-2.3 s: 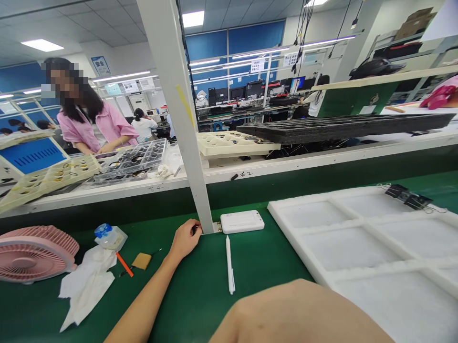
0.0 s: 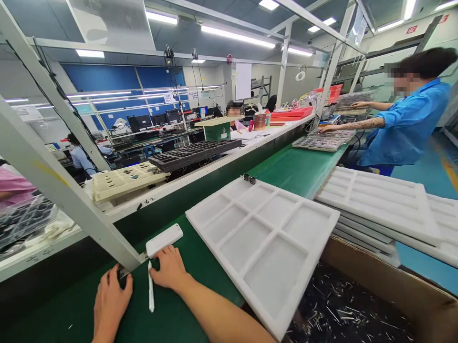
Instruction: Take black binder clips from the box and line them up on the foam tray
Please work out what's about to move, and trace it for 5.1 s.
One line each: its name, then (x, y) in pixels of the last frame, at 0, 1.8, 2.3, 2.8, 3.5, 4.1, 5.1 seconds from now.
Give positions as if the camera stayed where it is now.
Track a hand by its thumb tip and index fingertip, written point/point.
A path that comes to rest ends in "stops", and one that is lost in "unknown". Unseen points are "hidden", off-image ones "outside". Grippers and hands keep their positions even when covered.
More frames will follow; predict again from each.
small oval gray-black device: hidden hidden hidden (122, 298) (126, 286) (130, 285) (134, 285)
black binder clip: hidden hidden hidden (297, 225) (153, 268) (151, 275) (145, 276)
right hand: (150, 272)/(154, 261) (308, 334)/(310, 338) (340, 301)/(335, 306) (304, 234)/(296, 234) (151, 260)/(158, 267) (151, 268)/(158, 274) (148, 268)/(150, 276)

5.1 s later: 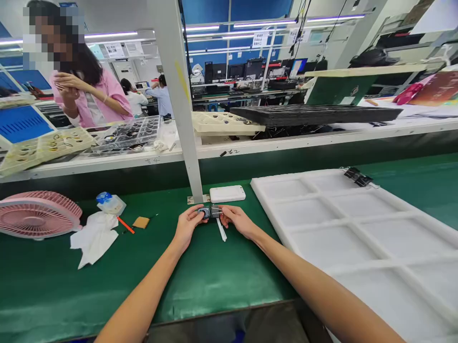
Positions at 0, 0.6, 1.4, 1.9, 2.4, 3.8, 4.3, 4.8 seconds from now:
black binder clip: (215, 212) (215, 214) (195, 219) (197, 219) (198, 222) (192, 218) stops
black binder clip: hidden hidden hidden hidden outside (208, 213) stops
right hand: (222, 207)/(217, 213) (219, 209)/(219, 219) outside (344, 342)/(334, 332) outside (206, 209)/(210, 211) (213, 204)/(214, 214) (211, 207)/(212, 216)

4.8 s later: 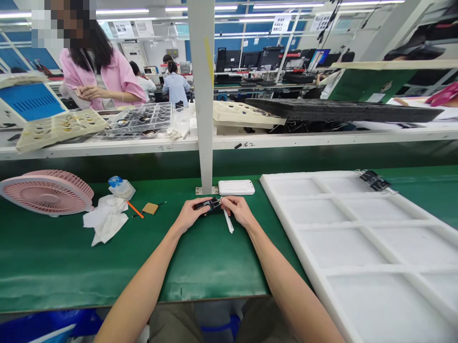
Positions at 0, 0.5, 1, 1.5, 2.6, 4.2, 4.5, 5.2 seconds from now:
small oval gray-black device: (213, 204) (221, 216) (400, 184) (385, 171) hidden hidden hidden hidden
black binder clip: (201, 206) (213, 215) (398, 192) (378, 173) hidden hidden hidden hidden
black binder clip: (218, 202) (230, 217) (411, 178) (395, 170) hidden hidden hidden hidden
left hand: (212, 206)/(213, 198) (212, 200)/(213, 191) (216, 202)/(212, 198) (210, 198)/(205, 194) (213, 197)/(205, 193) (211, 198)/(210, 201) stops
right hand: (223, 198)/(223, 208) (234, 216)/(233, 217) (398, 194)/(407, 198) (389, 174)/(393, 175) (432, 211)/(448, 202) unknown

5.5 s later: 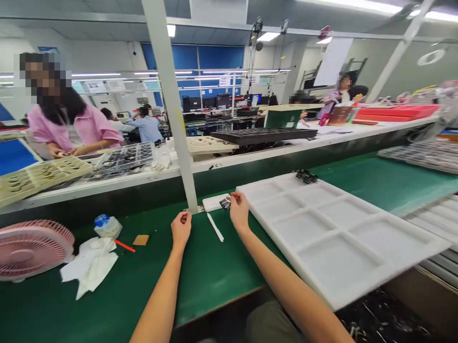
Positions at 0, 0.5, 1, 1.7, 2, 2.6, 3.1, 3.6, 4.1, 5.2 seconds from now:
black binder clip: (225, 203) (224, 214) (222, 214) (214, 215) (215, 214) (210, 212) (208, 211) (208, 222) (207, 222) (208, 210)
left hand: (191, 214)/(191, 215) (188, 210)/(190, 210) (190, 209)/(192, 213) (210, 218)/(212, 218) (211, 217)/(210, 217) (211, 211)/(207, 213) (209, 212)/(206, 212) (205, 220)/(209, 219) (197, 218)/(201, 215) (198, 215)/(199, 215)
right hand: (234, 198)/(232, 197) (225, 204)/(223, 204) (223, 205)/(228, 213) (214, 205)/(220, 216) (214, 205)/(219, 217) (211, 214)/(215, 218) (210, 211)/(211, 215) (207, 215)/(215, 224) (208, 220)/(213, 225) (211, 208)/(213, 208)

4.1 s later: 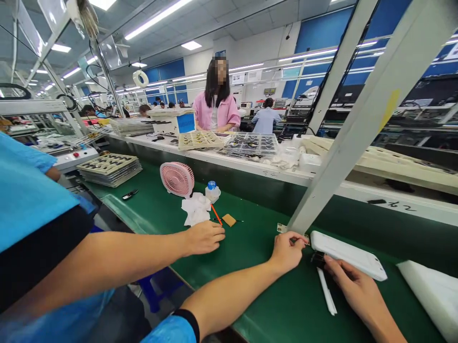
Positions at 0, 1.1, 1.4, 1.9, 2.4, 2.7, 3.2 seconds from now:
black binder clip: (318, 259) (330, 247) (334, 248) (331, 249) (344, 253) (335, 248) (337, 255)
small oval gray-black device: hidden (220, 235) (220, 235) (220, 235) (222, 235) (223, 234) (274, 234)
left hand: (304, 242)/(310, 243) (306, 239)/(307, 241) (295, 226)/(295, 224) (296, 227)/(294, 222) (225, 234)/(218, 225) (227, 237)/(217, 228) (280, 240)/(268, 227)
right hand: (323, 259)/(326, 269) (342, 250)/(338, 249) (347, 251)/(343, 249) (344, 251)/(339, 249) (366, 251)/(347, 254) (352, 249)/(338, 255) (355, 255)/(347, 269)

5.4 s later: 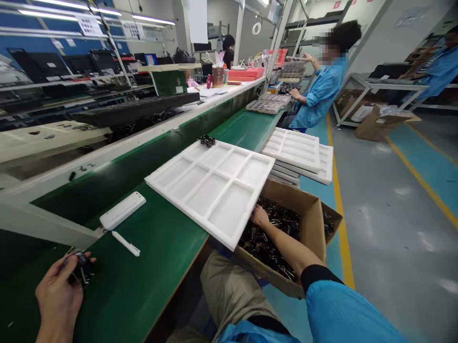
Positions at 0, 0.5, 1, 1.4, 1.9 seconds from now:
black binder clip: (82, 272) (86, 281) (93, 278) (87, 284) (83, 280)
small oval gray-black device: (74, 260) (77, 273) (87, 268) (85, 270) (96, 267)
left hand: (84, 256)/(77, 253) (81, 261)/(92, 256) (92, 261)/(100, 254) (87, 267)/(93, 257) (97, 267)/(104, 254)

